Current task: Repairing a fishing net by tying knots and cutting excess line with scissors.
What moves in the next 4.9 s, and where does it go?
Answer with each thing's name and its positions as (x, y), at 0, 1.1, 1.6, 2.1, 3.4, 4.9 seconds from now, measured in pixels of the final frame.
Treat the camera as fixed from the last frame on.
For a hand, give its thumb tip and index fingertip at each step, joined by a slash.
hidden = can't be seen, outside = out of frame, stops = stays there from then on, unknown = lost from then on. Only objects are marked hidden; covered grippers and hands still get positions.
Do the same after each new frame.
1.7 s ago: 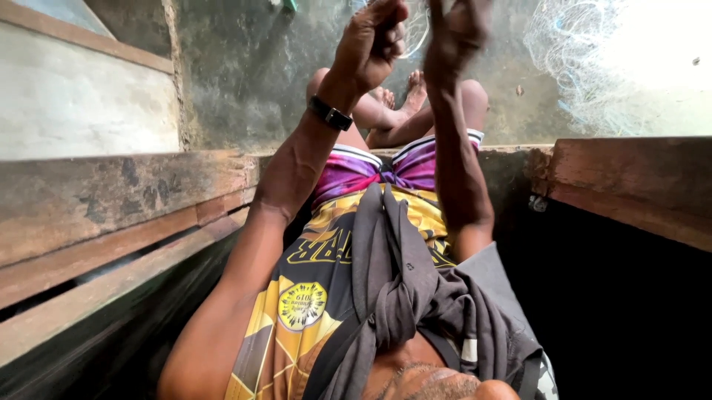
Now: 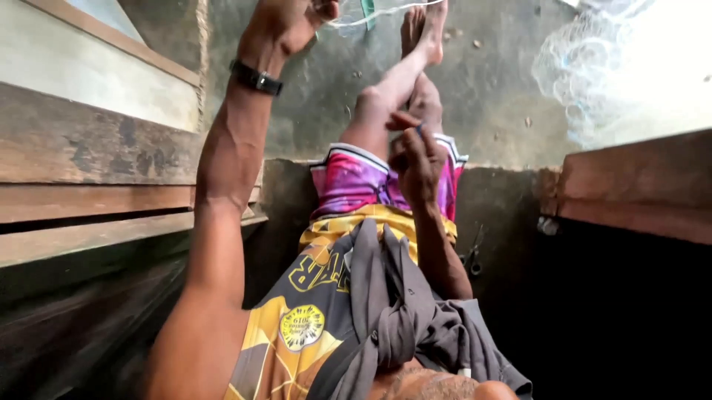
blue netting needle: (421, 131) (453, 54) outside hidden (415, 137) (387, 166)
clear fishing net with white edge cord: hidden (361, 20) outside (372, 23) (372, 31) (382, 66)
right hand: (408, 132)/(396, 116) (444, 59)/(449, 52) outside (378, 106)/(370, 101) (411, 133)/(407, 127) (385, 167)/(386, 158)

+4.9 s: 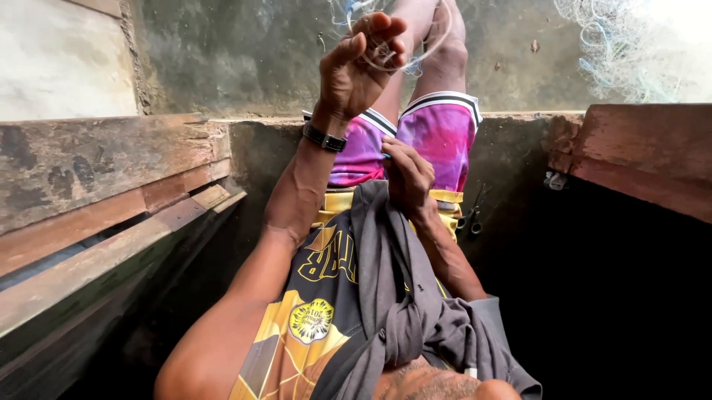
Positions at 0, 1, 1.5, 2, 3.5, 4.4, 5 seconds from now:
blue netting needle: (388, 157) (359, 146) (321, 167) outside outside (525, 59) (382, 152)
clear fishing net with white edge cord: (378, 28) outside outside outside outside outside (386, 2)
left hand: (363, 41)/(386, 22) (363, 36)/(356, 11) outside outside outside outside outside
right hand: (386, 158)/(386, 147) (354, 153)/(352, 138) (325, 172)/(314, 154) outside outside (514, 62)/(517, 54) (384, 155)/(382, 146)

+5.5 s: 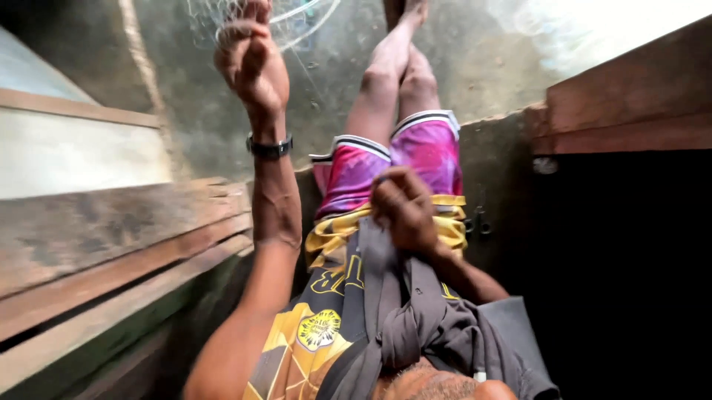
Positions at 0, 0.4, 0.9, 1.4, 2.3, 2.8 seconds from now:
blue netting needle: (351, 166) (347, 175) (319, 171) (369, 131) (316, 55) (406, 46)
clear fishing net with white edge cord: (273, 17) (317, 46) (287, 61) (300, 64) (303, 67) (325, 73)
left hand: (268, 46)/(266, 36) (313, 60)/(292, 35) (280, 61)/(271, 45) (287, 67)/(265, 27) (303, 73)/(293, 43) (323, 76)/(318, 68)
right hand: (381, 185)/(381, 184) (339, 189)/(339, 172) (322, 175)/(315, 151) (371, 128)/(362, 139) (318, 55)/(318, 40) (395, 66)/(410, 46)

